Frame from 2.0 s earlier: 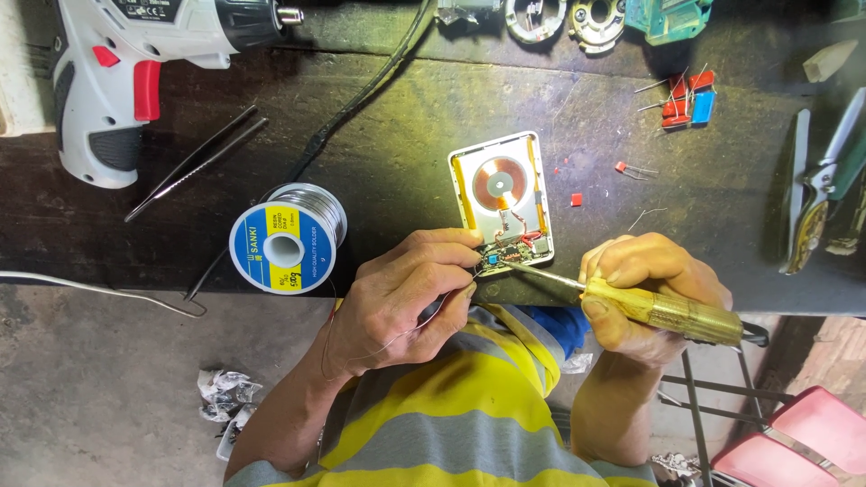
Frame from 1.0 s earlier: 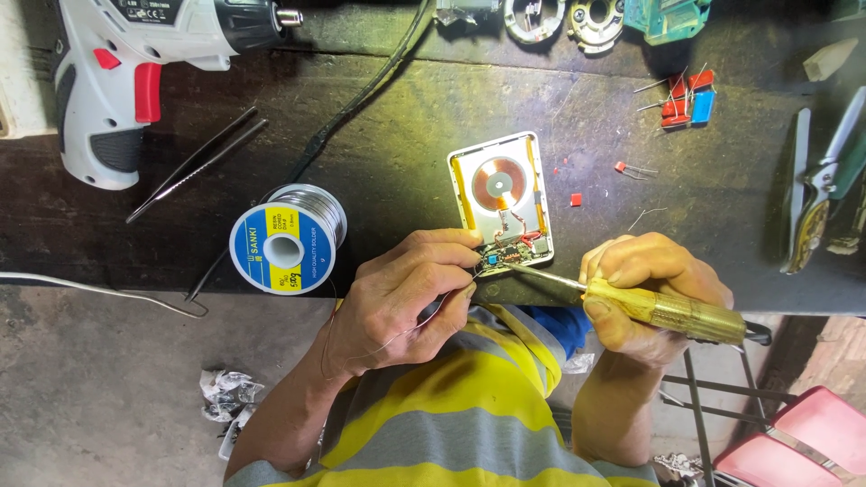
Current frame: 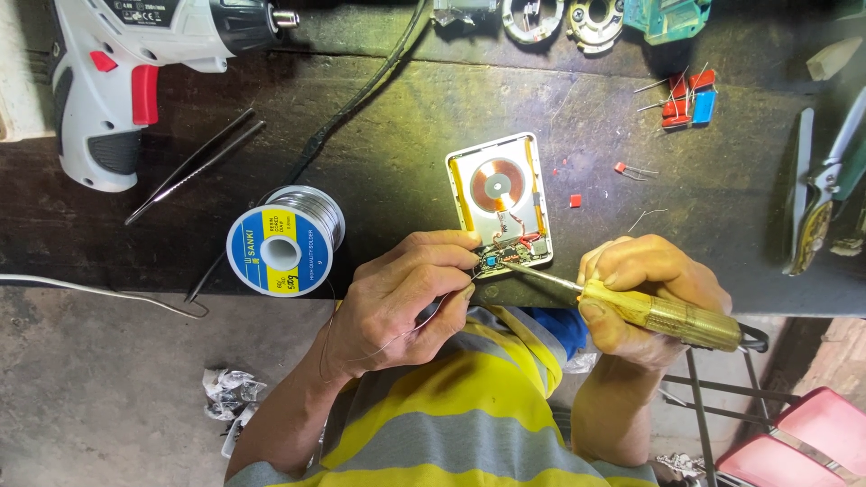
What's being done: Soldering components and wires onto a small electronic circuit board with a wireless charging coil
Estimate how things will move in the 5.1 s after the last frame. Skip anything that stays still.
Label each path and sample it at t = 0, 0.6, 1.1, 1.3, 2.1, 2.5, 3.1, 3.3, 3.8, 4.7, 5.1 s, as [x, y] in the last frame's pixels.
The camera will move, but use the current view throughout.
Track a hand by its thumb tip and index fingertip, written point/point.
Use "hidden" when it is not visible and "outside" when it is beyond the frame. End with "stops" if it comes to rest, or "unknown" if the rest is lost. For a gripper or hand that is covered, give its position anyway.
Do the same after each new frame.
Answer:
yellow-handled soldering iron: [636, 307] [645, 307] [636, 305] [635, 305] [632, 304] [632, 305] [633, 306] [633, 306] [634, 305] [687, 276] [624, 270]
open white case with circuit board and charging coil: [499, 204] [502, 205] [501, 204] [501, 204] [502, 202] [501, 202] [501, 201] [503, 201] [504, 200] [519, 196] [522, 196]
thin strand of solder wire: [383, 348] [383, 348] [381, 347] [382, 347] [384, 347] [384, 347] [383, 346] [384, 346] [385, 345] [368, 379] [368, 380]
left hand: [466, 282]/[466, 284] [467, 284]/[466, 284] [468, 284]/[468, 285] [468, 283]/[467, 283] [467, 284]/[466, 284] [466, 283]/[467, 285] [468, 283]/[467, 283] [465, 281]/[466, 284] [468, 280]/[469, 283] [472, 305]/[472, 305] [474, 305]/[476, 303]
right hand: [582, 301]/[607, 281] [593, 301]/[618, 281] [584, 297]/[609, 278] [582, 296]/[609, 278] [581, 297]/[607, 279] [581, 300]/[608, 281] [580, 299]/[608, 281] [581, 297]/[609, 279] [581, 295]/[608, 279] [667, 306]/[690, 289] [537, 270]/[607, 273]

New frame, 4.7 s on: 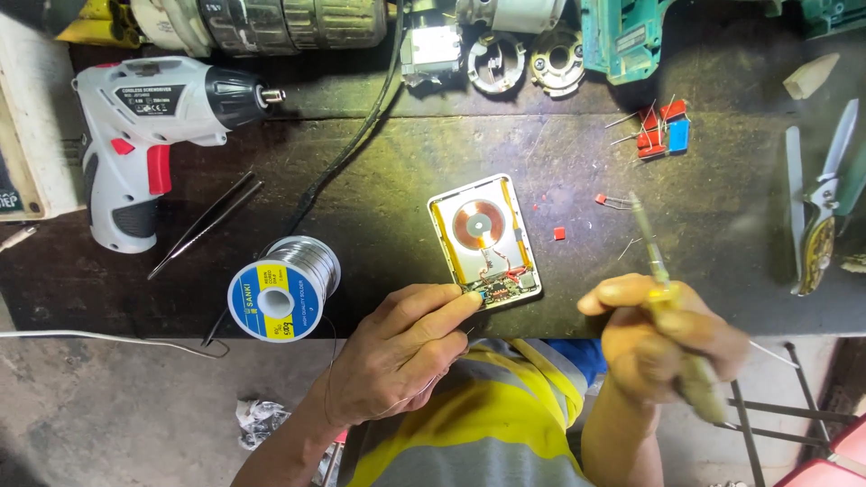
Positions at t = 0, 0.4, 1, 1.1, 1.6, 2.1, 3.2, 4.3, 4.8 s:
yellow-handled soldering iron: [670, 308] [604, 304] [598, 300] [597, 301] [608, 312] [683, 361] [668, 369] [659, 326] [851, 365]
open white case with circuit board and charging coil: [484, 242] [487, 242] [489, 242] [489, 244] [503, 261] [413, 290] [415, 280] [496, 276] [496, 276]
flat silver tweezers: [796, 189] [796, 189] [796, 189] [796, 189] [796, 189] [796, 189] [796, 189] [796, 189] [731, 132]
thin strand of solder wire: [355, 422] [356, 423] [357, 422] [355, 423] [362, 441] [343, 425] hidden hidden hidden
left hand: [453, 345]/[456, 344] [455, 345]/[461, 342] [459, 340]/[463, 338] [466, 337]/[463, 339] [461, 351]/[472, 345] [466, 375]/[482, 367] [381, 335]/[403, 274] [603, 221]/[607, 224] [821, 216]/[801, 212]
right hand: [652, 339]/[673, 321] [522, 306]/[585, 308] [519, 294]/[579, 305] [519, 294]/[579, 305] [528, 304]/[586, 314] [647, 371]/[675, 362] [637, 358]/[674, 364] [652, 317]/[661, 305] [830, 334]/[834, 355]

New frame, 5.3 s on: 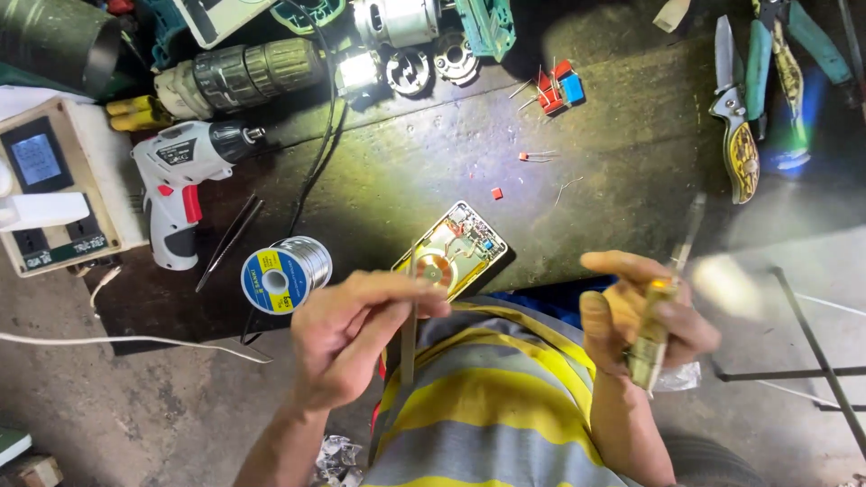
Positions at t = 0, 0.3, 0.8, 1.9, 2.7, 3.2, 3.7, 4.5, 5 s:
yellow-handled soldering iron: [658, 300] [593, 278] [569, 272] [560, 268] [556, 268] [559, 282] [528, 293] [524, 288] [529, 286]
open white case with circuit board and charging coil: [453, 250] [453, 250] [453, 250] [453, 250] [453, 250] [453, 250] [453, 250] [457, 237] [461, 235]
flat silver tweezers: [409, 338] [374, 356] [414, 291] [437, 265] [434, 282] [416, 253] [415, 258] [424, 254] [458, 282]
left hand: [410, 306]/[432, 290] [429, 341]/[434, 324] [449, 304]/[449, 279] [455, 287]/[461, 267] [461, 291]/[465, 277] [444, 270]/[448, 260] [446, 275]/[448, 264] [461, 267]/[472, 256] [468, 275]/[482, 261]
right hand: [650, 308]/[604, 257] [550, 272]/[590, 281] [521, 265]/[558, 271] [514, 258]/[550, 270] [507, 259]/[542, 269] [495, 279]/[535, 289] [481, 274]/[507, 295] [495, 291]/[502, 288] [496, 290]/[508, 288]

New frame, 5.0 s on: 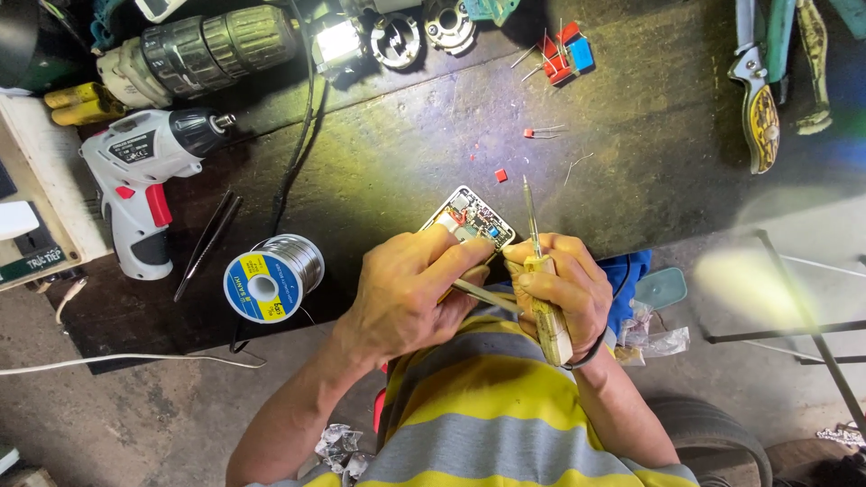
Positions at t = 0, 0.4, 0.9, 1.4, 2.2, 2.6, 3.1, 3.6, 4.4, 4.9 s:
yellow-handled soldering iron: [543, 279] [545, 279] [552, 271] [555, 287] [551, 280] [540, 282] [539, 276] [577, 271] [556, 296] [569, 260]
flat silver tweezers: [480, 294] [490, 301] [486, 307] [477, 298] [471, 309] [472, 313] [465, 306] [458, 299] [469, 344] [482, 313]
left hand: [476, 270]/[491, 255] [490, 262]/[504, 248] [492, 269]/[492, 261] [479, 267]/[480, 261] [470, 272]/[485, 258] [466, 273]/[484, 258] [460, 273]/[478, 263] [460, 273]/[455, 250] [472, 278]/[489, 269] [478, 270]/[475, 280]
right hand: [506, 285]/[520, 282] [518, 258]/[523, 281] [506, 247]/[530, 271] [506, 269]/[538, 284] [504, 259]/[533, 281] [497, 259]/[519, 285] [501, 253]/[523, 276] [521, 260]/[558, 266] [494, 286]/[539, 292] [502, 267]/[544, 245]

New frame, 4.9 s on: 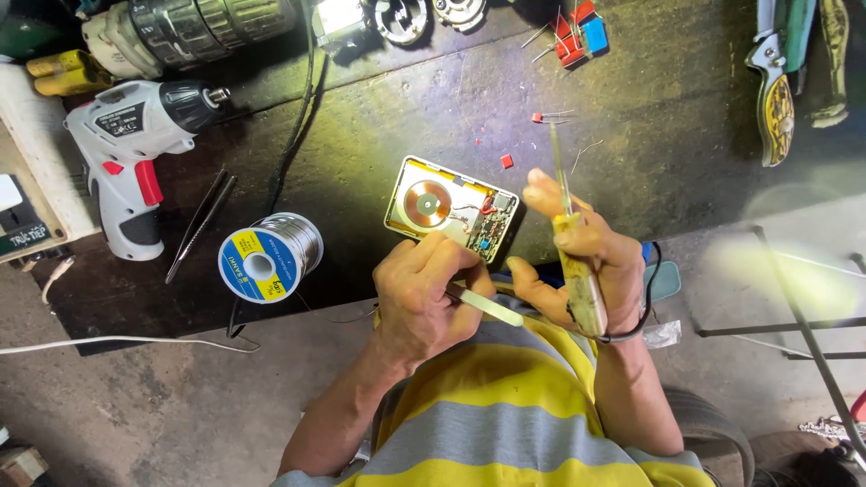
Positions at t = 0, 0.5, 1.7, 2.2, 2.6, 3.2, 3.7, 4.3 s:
yellow-handled soldering iron: [574, 250] [542, 253] [525, 274] [525, 272] [525, 272] [527, 267] [514, 258] [507, 259]
open white case with circuit board and charging coil: [452, 208] [465, 200] [482, 188] [483, 187] [483, 187] [482, 184] stops
flat silver tweezers: [483, 303] [452, 297] [403, 272] [403, 263] stops
left hand: [480, 259]/[477, 269] [453, 258]/[443, 239] [436, 266]/[450, 254] [432, 259]/[447, 251] [434, 259]/[447, 249] [437, 261]/[442, 249] stops
right hand: [504, 256]/[549, 234] [473, 263]/[529, 246] [478, 256]/[508, 275] [477, 255]/[507, 273] [477, 253]/[506, 271] [472, 250]/[501, 270] [479, 241]/[496, 258] [480, 229]/[491, 255]

